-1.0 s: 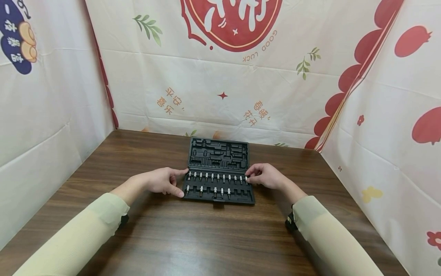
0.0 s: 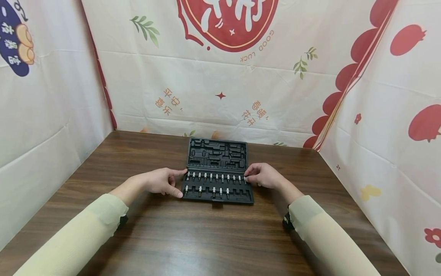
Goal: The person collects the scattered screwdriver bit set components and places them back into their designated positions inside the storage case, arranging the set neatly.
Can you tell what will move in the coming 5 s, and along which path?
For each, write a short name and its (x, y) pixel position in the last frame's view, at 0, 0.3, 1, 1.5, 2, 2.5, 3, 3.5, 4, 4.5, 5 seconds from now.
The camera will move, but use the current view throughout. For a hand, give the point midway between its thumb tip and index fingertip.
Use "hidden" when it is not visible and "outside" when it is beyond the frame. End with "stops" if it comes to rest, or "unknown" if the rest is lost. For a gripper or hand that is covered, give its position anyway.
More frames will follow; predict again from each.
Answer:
right hand: (253, 178) (253, 178) (253, 178) (253, 177) (253, 178) (254, 177) (269, 170) (282, 179) (282, 184) (284, 187) (281, 182)

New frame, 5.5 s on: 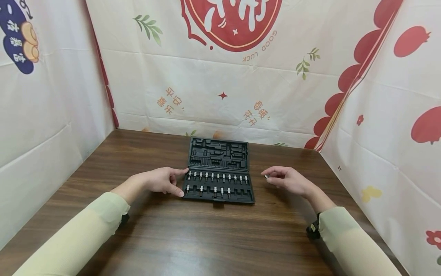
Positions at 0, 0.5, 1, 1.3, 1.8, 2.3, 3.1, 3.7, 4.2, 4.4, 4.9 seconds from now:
silver screwdriver bit socket: (266, 177) (252, 176) (232, 177) (222, 178) (209, 180) (199, 184) (194, 187) stops
right hand: (272, 178) (257, 175) (238, 176) (228, 178) (214, 181) (205, 184) (200, 188) stops

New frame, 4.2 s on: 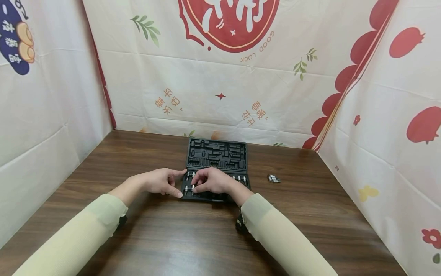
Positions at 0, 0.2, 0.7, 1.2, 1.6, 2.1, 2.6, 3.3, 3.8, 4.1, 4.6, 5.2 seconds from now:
right hand: (200, 188) (200, 189) (199, 188) (200, 188) (200, 188) (199, 188) (201, 188) (201, 188) (201, 188) (200, 188) (203, 184) (236, 175)

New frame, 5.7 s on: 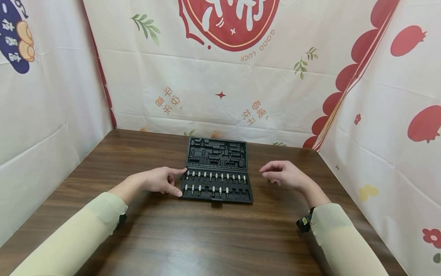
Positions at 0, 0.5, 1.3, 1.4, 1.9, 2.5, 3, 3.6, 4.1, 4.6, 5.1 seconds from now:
silver screwdriver bit socket: (277, 180) (278, 180) (278, 182) (278, 183) (277, 179) (263, 173) (247, 173) (231, 176) (222, 179) (214, 183) (208, 185)
right hand: (269, 173) (287, 178) (285, 183) (285, 185) (285, 180) (269, 173) (253, 174) (238, 176) (228, 178) (220, 183) (215, 186)

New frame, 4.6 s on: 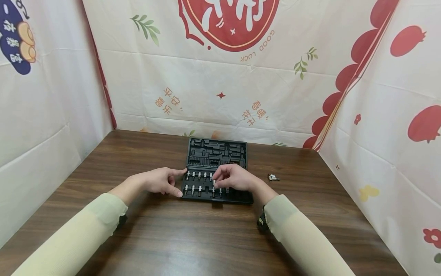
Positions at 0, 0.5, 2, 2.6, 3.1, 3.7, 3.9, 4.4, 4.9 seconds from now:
silver screwdriver bit socket: (214, 183) (209, 186) (207, 190) stops
right hand: (221, 183) (215, 186) (212, 187) (212, 188) (213, 188) (213, 188) (214, 187) (229, 183) (251, 183)

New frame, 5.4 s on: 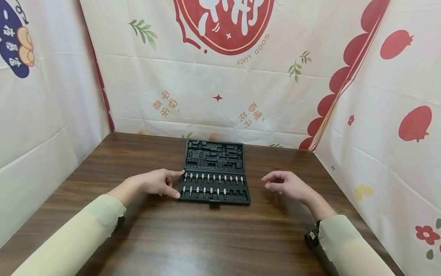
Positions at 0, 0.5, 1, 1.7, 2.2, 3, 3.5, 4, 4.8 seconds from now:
silver screwdriver bit socket: (271, 179) (271, 179) (272, 180) (276, 185) (272, 181) (261, 179) (254, 180) (246, 182) (236, 187)
right hand: (271, 184) (284, 181) (281, 181) (283, 186) (280, 183) (268, 178) (261, 180) (253, 182) (243, 187)

